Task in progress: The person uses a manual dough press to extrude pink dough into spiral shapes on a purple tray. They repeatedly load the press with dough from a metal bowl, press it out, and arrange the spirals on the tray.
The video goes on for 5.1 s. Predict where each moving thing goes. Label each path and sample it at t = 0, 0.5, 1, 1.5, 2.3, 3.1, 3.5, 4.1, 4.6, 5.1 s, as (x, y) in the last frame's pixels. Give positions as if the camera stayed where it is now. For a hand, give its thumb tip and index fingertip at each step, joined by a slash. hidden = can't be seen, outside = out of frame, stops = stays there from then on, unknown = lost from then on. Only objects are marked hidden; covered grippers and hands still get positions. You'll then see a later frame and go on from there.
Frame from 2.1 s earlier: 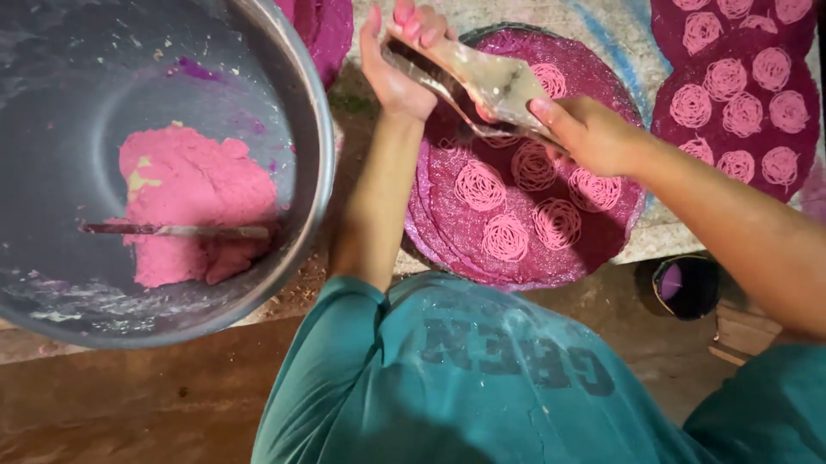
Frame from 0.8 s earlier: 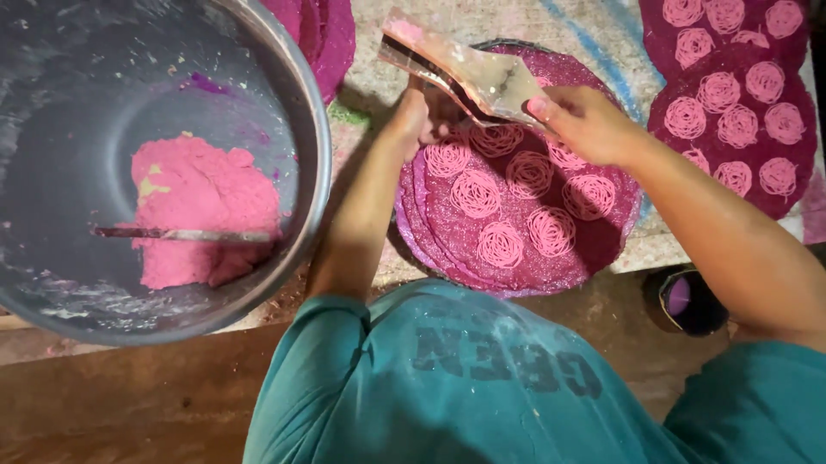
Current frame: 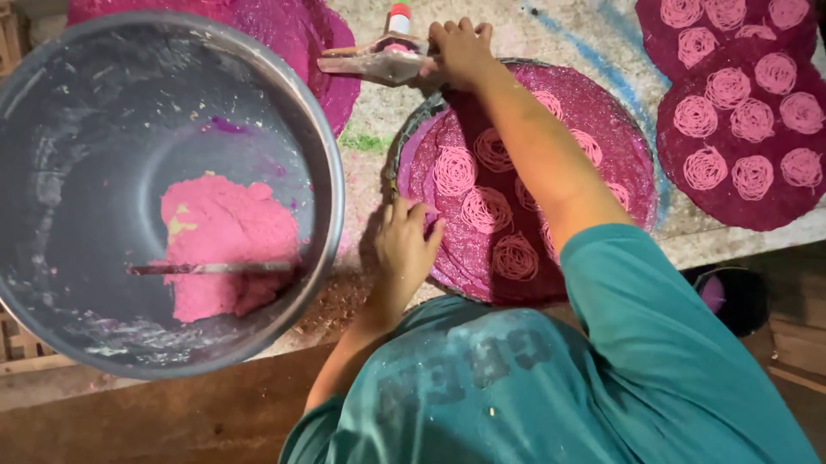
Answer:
wooden dough press: (390, 61) (400, 51) (400, 51) (400, 51) (400, 51) (411, 67) (446, 90) (537, 150) (469, 188) (452, 186)
round purple mesh sheet with dough spirals: (532, 183) (550, 174) (571, 183) (767, 180) outside (735, 192) stops
left hand: (442, 220)/(430, 212) (442, 208)/(432, 208) (433, 186)/(426, 185) (526, 139)/(519, 134) (596, 111)/(598, 99) (423, 247)/(421, 235) (436, 207)/(408, 155) (426, 169)/(382, 135) (371, 129)/(390, 144) (362, 124)/(375, 143)
right hand: (421, 71)/(435, 38) (589, 71)/(591, 57) (601, 125)/(612, 119) (732, 122)/(738, 121) (802, 127)/(823, 113) (440, 79)/(447, 58) (470, 40)/(482, 53) (577, 205)/(560, 212) (523, 193)/(531, 229) (505, 190)/(514, 211)

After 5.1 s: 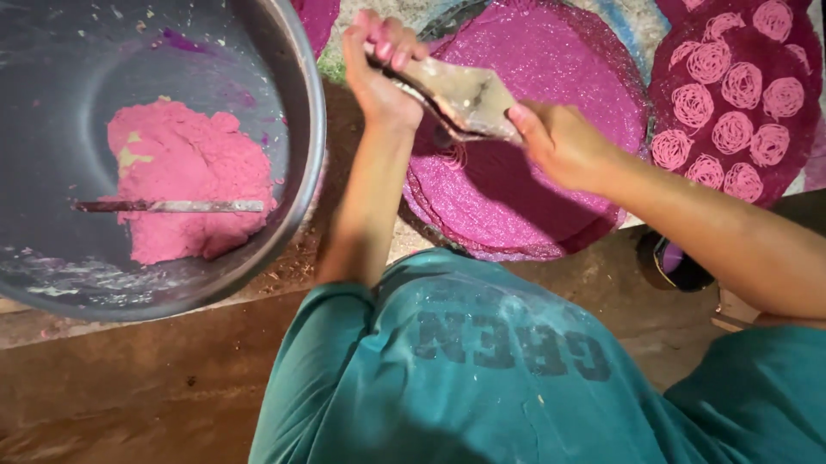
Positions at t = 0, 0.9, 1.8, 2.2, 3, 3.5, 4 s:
wooden dough press: (462, 101) (517, 108) (596, 81) (677, 116) (728, 107) (750, 105) (249, 123)
left hand: (359, 19)/(373, 46) (422, 30)/(428, 52) (451, 133)/(461, 110) (467, 174)/(470, 166) (478, 169)/(477, 162) (288, 89)/(297, 77) (126, 155)/(67, 63)
right hand: (520, 108)/(522, 137) (558, 113)/(572, 156) (611, 114)/(577, 147) (664, 166)/(610, 176) (673, 164)/(618, 166) (695, 170)/(646, 168) (438, 170)/(439, 172)

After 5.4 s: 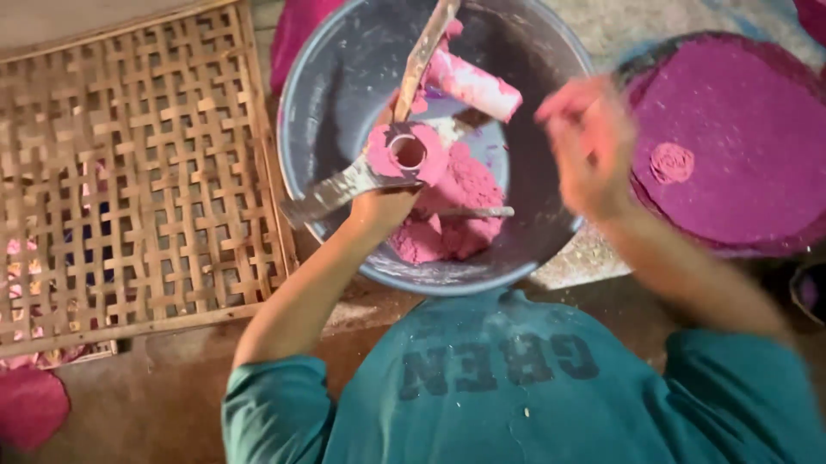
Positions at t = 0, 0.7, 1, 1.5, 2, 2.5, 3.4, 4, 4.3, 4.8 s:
wooden dough press: (403, 144) (363, 105) (347, 115) (354, 104) (359, 119) (385, 141) (402, 165) (396, 163) (386, 158) (367, 140)
flat stick spatula: (462, 213) (462, 213) (415, 213) (436, 203) (524, 223) (467, 115) (508, 128) (482, 165) (486, 141) (413, 119)
left hand: (419, 167)/(394, 117) (353, 97)/(314, 46) (367, 119)/(345, 83) (372, 114)/(345, 76) (383, 115)/(345, 65) (420, 153)/(387, 135) (395, 161)/(416, 146) (421, 182)/(414, 126) (402, 173)/(379, 109) (388, 140)/(355, 84)
right hand: (549, 110)/(543, 108) (433, 169)/(414, 158) (441, 219)/(429, 195) (460, 220)/(437, 198) (536, 228)/(515, 222) (495, 128)/(503, 120) (488, 169)/(479, 164) (446, 186)/(440, 169) (516, 164)/(497, 151) (463, 162)/(437, 122)

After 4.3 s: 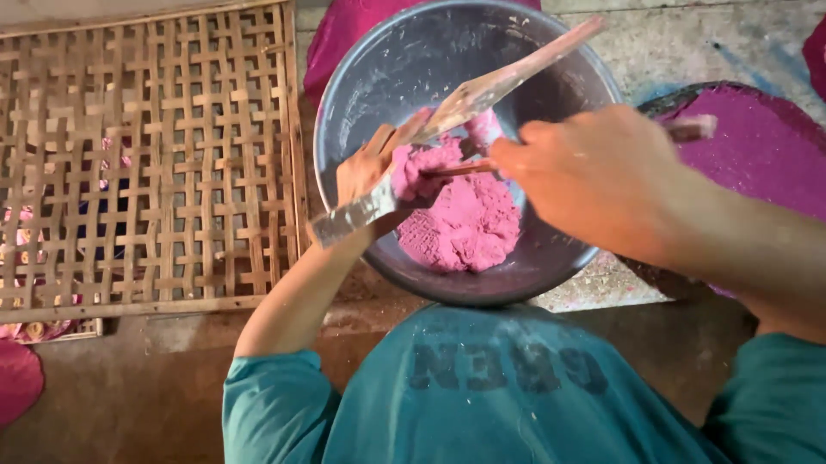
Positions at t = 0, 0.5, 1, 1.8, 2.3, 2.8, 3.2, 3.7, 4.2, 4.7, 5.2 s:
wooden dough press: (416, 168) (400, 148) (409, 135) (439, 169) (420, 177) (383, 160) (403, 137) (360, 147) (406, 105) (364, 101) (616, 227)
flat stick spatula: (516, 160) (446, 133) (470, 145) (487, 164) (518, 162) (441, 152) (452, 144) (501, 84) (478, 100) (458, 146) (416, 210)
left hand: (429, 183)/(414, 120) (420, 150)/(396, 95) (422, 133)/(405, 87) (447, 197)/(443, 129) (432, 190)/(433, 172) (397, 143)/(387, 100) (412, 147)/(370, 81) (356, 199)/(373, 155) (428, 141)/(427, 131) (396, 135)/(391, 123) (564, 266)/(580, 247)
right hand: (547, 183)/(529, 169) (491, 178)/(471, 137) (488, 178)/(483, 152) (507, 175)/(505, 174) (536, 184)/(521, 165) (494, 174)/(476, 144) (478, 182)/(471, 156) (551, 112)/(533, 80) (502, 131)/(495, 107) (488, 161)/(480, 148) (818, 161)/(741, 105)

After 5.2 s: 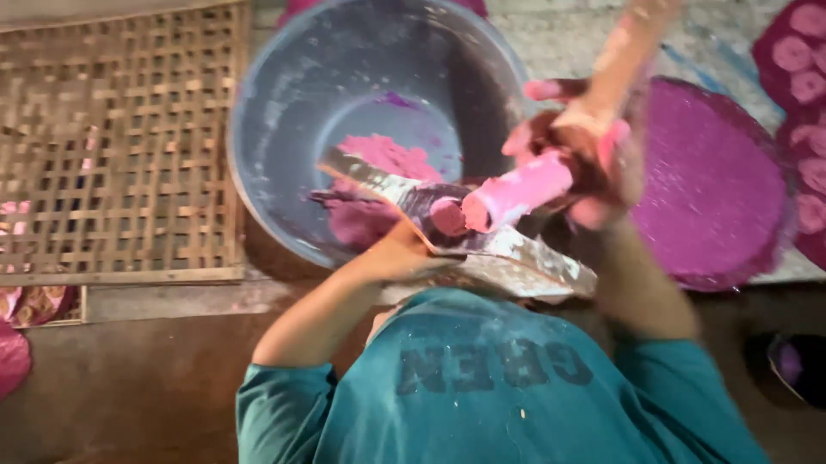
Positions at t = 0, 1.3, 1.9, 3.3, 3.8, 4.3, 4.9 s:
wooden dough press: (484, 206) outside (716, 195) (693, 157) (690, 196) (721, 172) (684, 130)
round tray stacked with purple mesh sheets: (690, 183) (652, 188) (779, 124) stops
left hand: (455, 250)/(473, 231) (551, 173)/(536, 161) (629, 108)/(686, 90) (611, 74)/(633, 85) (597, 117)/(630, 125) (624, 178)/(621, 158) (613, 45)/(635, 62)
right hand: (626, 126)/(571, 74) outside/(791, 242) (786, 229)/(703, 260) (734, 187)/(714, 225) (755, 215)/(722, 258) (773, 200)/(710, 227) (731, 147)/(702, 190)

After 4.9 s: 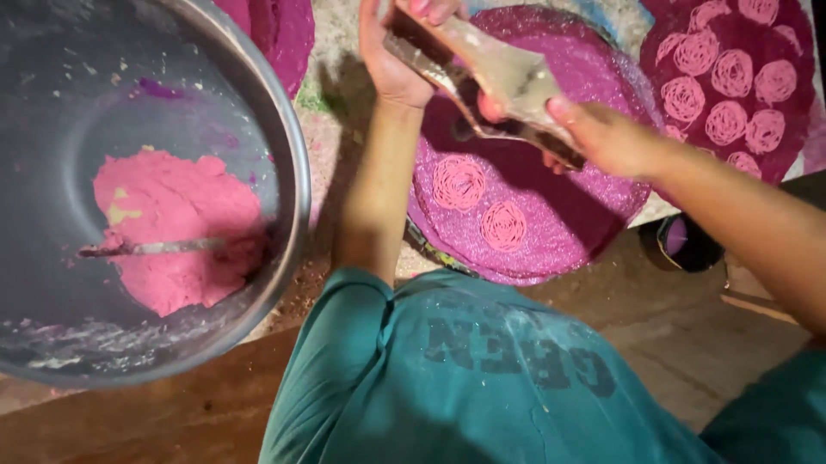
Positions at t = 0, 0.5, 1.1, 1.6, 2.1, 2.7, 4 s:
wooden dough press: (497, 90) (484, 69) (480, 76) (517, 61) (552, 28) (507, 46) (544, 32)
left hand: outside/(405, 7) outside outside (405, 8)/(454, 37) (437, 53)/(435, 26) outside outside
right hand: (555, 102)/(542, 149) (539, 87)/(540, 137) (535, 83)/(535, 134) (569, 75)/(559, 114) (588, 61)/(568, 101) (558, 65)/(553, 108) (599, 48)/(592, 73)

